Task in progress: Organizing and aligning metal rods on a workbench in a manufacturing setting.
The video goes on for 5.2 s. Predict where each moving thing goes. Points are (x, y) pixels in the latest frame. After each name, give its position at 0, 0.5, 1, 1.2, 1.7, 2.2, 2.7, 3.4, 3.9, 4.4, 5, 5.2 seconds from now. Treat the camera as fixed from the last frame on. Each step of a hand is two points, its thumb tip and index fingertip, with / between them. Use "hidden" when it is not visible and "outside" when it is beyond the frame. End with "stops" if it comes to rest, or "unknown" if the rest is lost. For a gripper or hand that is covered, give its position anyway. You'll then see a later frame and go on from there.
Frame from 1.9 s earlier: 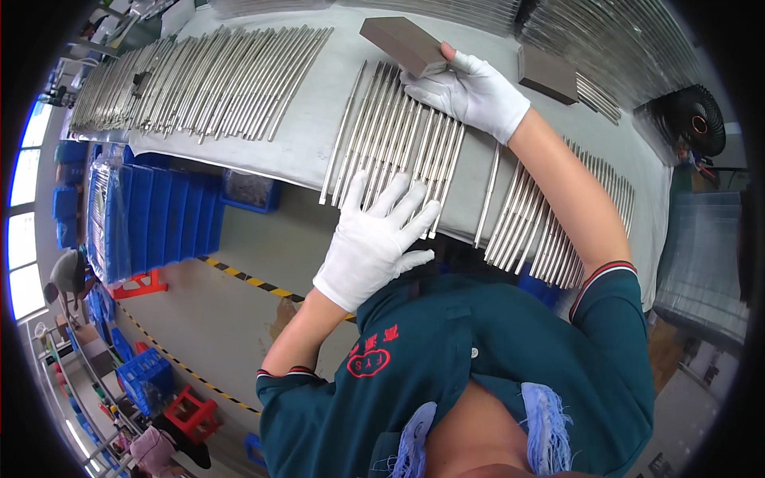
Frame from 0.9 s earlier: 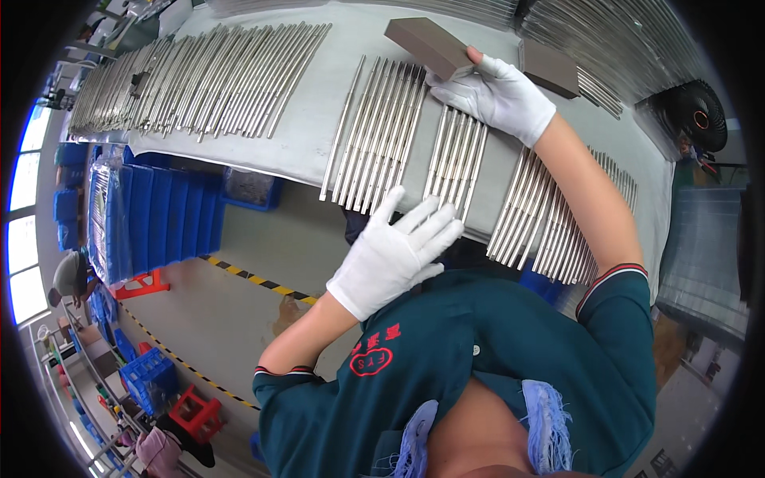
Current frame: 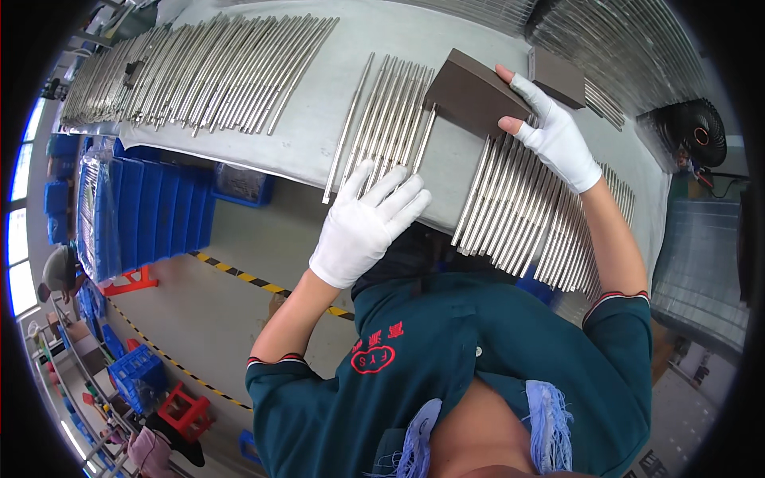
brown sanding block: (476, 96) (474, 116) (443, 109) (441, 35) (387, 10) (514, 40) (647, 141) (665, 152) (674, 162) (671, 161) (664, 153) (664, 151)
bunch of steel rods: (385, 129) (384, 129) (376, 138) (383, 133) (383, 131) (411, 144) (463, 169) (466, 172) (450, 170) (453, 166) (409, 153) (480, 181)
left hand: (404, 218)/(418, 196) (418, 240)/(425, 209) (433, 244)/(438, 216) (424, 241)/(436, 213) (412, 212)/(397, 152) (425, 156)/(396, 113) (446, 161)/(423, 131) (468, 201)/(455, 124) (457, 200)/(447, 129) (480, 219)/(471, 138) (440, 192)/(421, 121) (497, 235)/(504, 155)
right hand: (497, 124)/(496, 69) (502, 141)/(487, 80) (479, 132)/(452, 80) (472, 59)/(474, 14) (430, 13)/(394, 23) (559, 59)/(546, 38) (647, 163)/(666, 155) (666, 175)/(668, 168) (672, 183)/(679, 181) (671, 182)/(675, 177) (667, 178)/(659, 169) (666, 175)/(659, 165)

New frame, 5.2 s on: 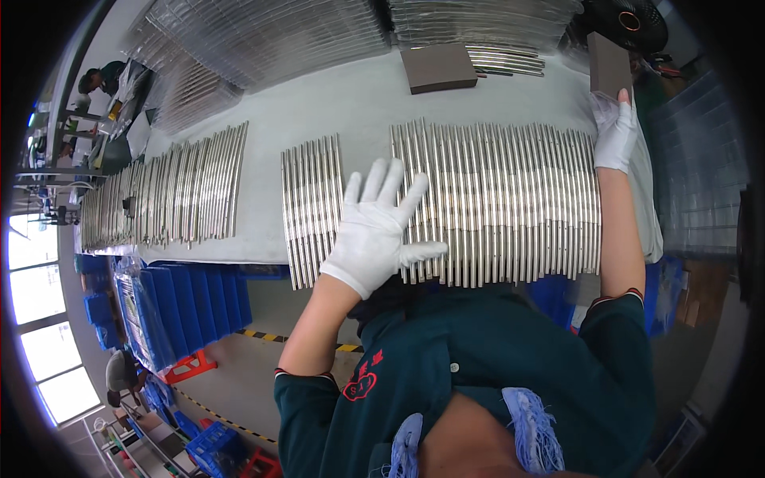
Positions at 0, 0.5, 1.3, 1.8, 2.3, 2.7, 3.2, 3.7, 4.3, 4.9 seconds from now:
brown sanding block: (608, 66) (613, 69) (617, 74) (608, 73) (607, 74) (603, 72) (620, 76) (639, 79) (610, 70) (597, 67)
bunch of steel rods: (400, 209) (395, 208) (413, 205) (348, 205) stops
bunch of steel rods: (538, 203) (538, 203) (538, 203) (536, 203) (531, 203) (532, 203) (528, 203) (547, 200) (515, 200) (533, 194)
left hand: (441, 250)/(418, 172) (440, 268)/(432, 194) (480, 279)/(475, 192) (504, 276)/(511, 194) (480, 277)/(490, 198) (507, 280)/(514, 201) (497, 277)/(506, 205) (589, 277)/(605, 211) (517, 291)/(536, 212) (515, 295)/(532, 209)
right hand: (622, 90)/(614, 84) (627, 96)/(613, 88) (631, 99)/(617, 90) (625, 96)/(610, 84) (624, 99)/(611, 84) (620, 98)/(603, 80) (632, 105)/(620, 86) (652, 105)/(636, 87) (629, 95)/(612, 82) (619, 93)/(599, 78)

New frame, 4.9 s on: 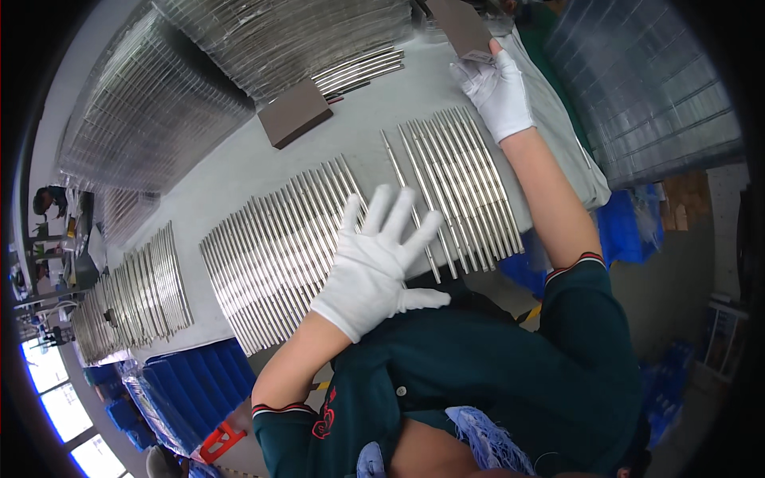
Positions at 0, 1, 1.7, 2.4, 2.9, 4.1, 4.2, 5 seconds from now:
brown sanding block: (461, 26) (452, 24) (422, 49) (382, 85) (468, 16) (461, 19) (463, 18) (450, 21)
bunch of steel rods: (285, 253) (269, 271) (300, 248) (297, 246) (303, 255) stops
left hand: (443, 302)/(430, 211) (270, 277)/(222, 252) (256, 268)/(211, 259) (258, 258)/(236, 246) (278, 193)/(259, 165) (284, 195)/(258, 155) (326, 184)/(304, 139) (311, 188)/(286, 146)
right hand: (494, 42)/(470, 36) (481, 37)/(466, 35) (442, 66)/(455, 30) (407, 104)/(411, 55) (485, 31)/(494, 17) (484, 38)/(481, 20) (480, 38)/(477, 21) (465, 33)/(472, 17)

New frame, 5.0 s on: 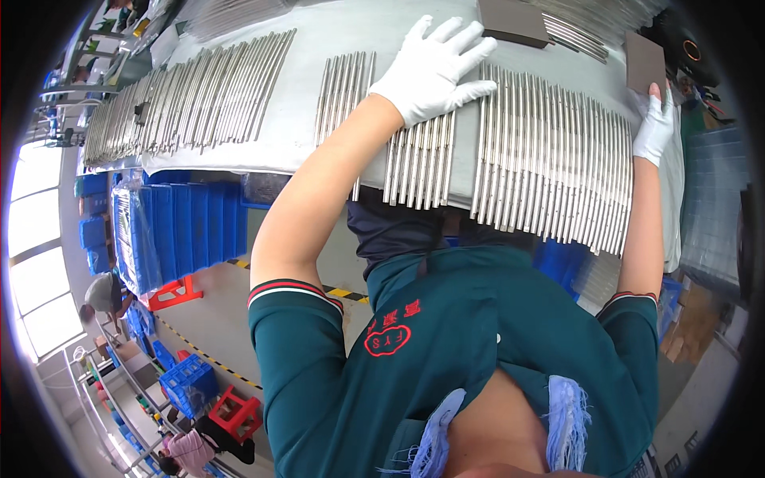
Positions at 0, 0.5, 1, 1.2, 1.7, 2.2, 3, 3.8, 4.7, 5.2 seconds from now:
bunch of steel rods: (412, 137) (393, 132) (368, 118) (368, 118) (368, 118) (368, 118) (368, 118) (368, 118) (368, 118) (410, 127)
bunch of steel rods: (568, 164) (568, 164) (578, 174) (581, 174) (581, 174) (581, 174) (578, 179) (580, 179) (577, 182) (562, 171)
left hand: (490, 87)/(488, 40) (476, 82)/(473, 30) (588, 135)/(597, 89) (553, 119)/(561, 74) (539, 111)/(543, 65) (547, 113)/(553, 69) (586, 170)/(599, 121) (601, 188)/(614, 151) (620, 200)/(634, 157) (578, 186)/(592, 142)
right hand: (652, 83)/(658, 76) (658, 87)/(658, 81) (655, 87)/(656, 80) (659, 90)/(655, 85) (657, 86)/(657, 78) (664, 87)/(661, 80) (665, 90)/(659, 78) (679, 97)/(673, 83) (662, 85)/(656, 74) (667, 89)/(659, 77)

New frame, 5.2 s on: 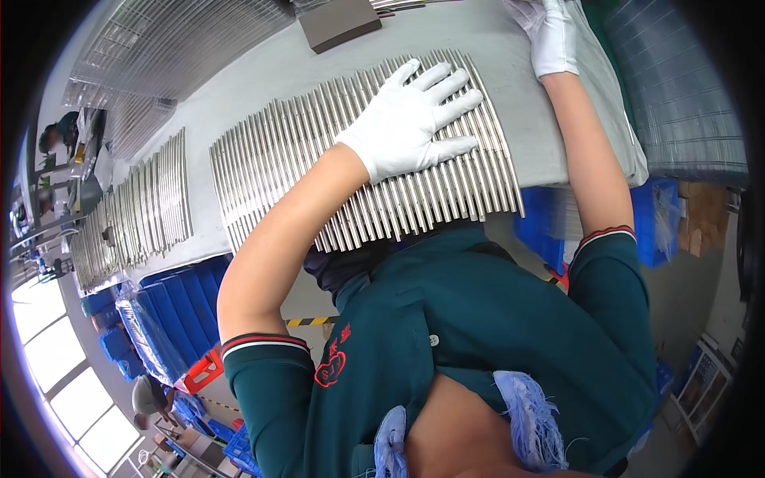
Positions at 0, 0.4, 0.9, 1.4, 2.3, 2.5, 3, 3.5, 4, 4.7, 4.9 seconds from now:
bunch of steel rods: (305, 167) (291, 170) (293, 185) (301, 179) (299, 177) (304, 174) (319, 167) (329, 165) stops
bunch of steel rods: (448, 141) (477, 135) (459, 133) stops
left hand: (475, 146)/(476, 90) (545, 113)/(530, 59) (340, 131)/(323, 83) (396, 113)/(378, 52) (225, 135)/(218, 101) (211, 159)/(219, 126) (316, 141)/(287, 104) (323, 85)/(321, 75) (328, 88)/(326, 76) (280, 119)/(262, 96) (287, 126)/(264, 102)

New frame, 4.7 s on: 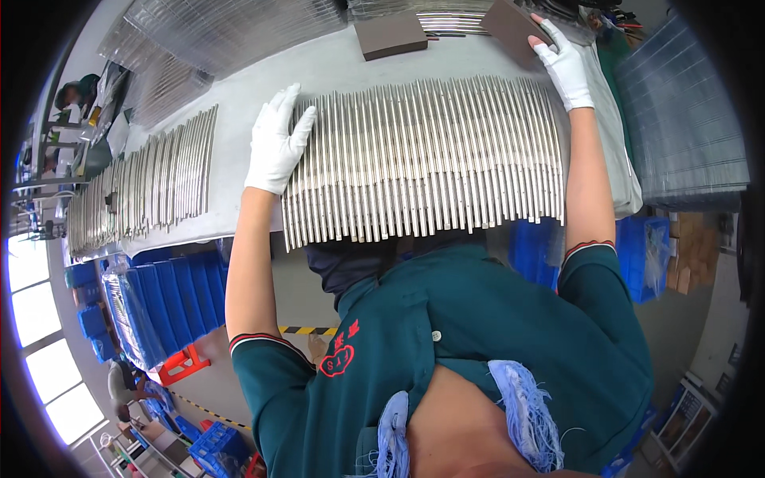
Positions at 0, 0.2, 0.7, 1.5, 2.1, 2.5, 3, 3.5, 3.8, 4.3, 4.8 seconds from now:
bunch of steel rods: (365, 165) (362, 166) (358, 165) (367, 188) (356, 189) (374, 186) (347, 53) (327, 71) (314, 103) (319, 165) (311, 168)
left hand: (321, 113)/(307, 88) (324, 121)/(305, 95) (336, 106)/(327, 90) (349, 129)/(337, 107) (318, 208)/(327, 176) (401, 203)/(422, 194) (356, 35)/(340, 21) (343, 79)/(310, 47) (318, 60)/(310, 54) (349, 143)/(324, 93) (355, 140)/(312, 98)
right hand: (533, 37)/(537, 19) (536, 34)/(547, 14) (375, 136)/(366, 90) (346, 137)/(354, 98) (439, 201)/(396, 172) (424, 194)/(389, 151) (349, 81)/(346, 57) (325, 147)/(306, 117) (308, 160)/(310, 154) (314, 202)/(338, 209) (434, 120)/(427, 87)

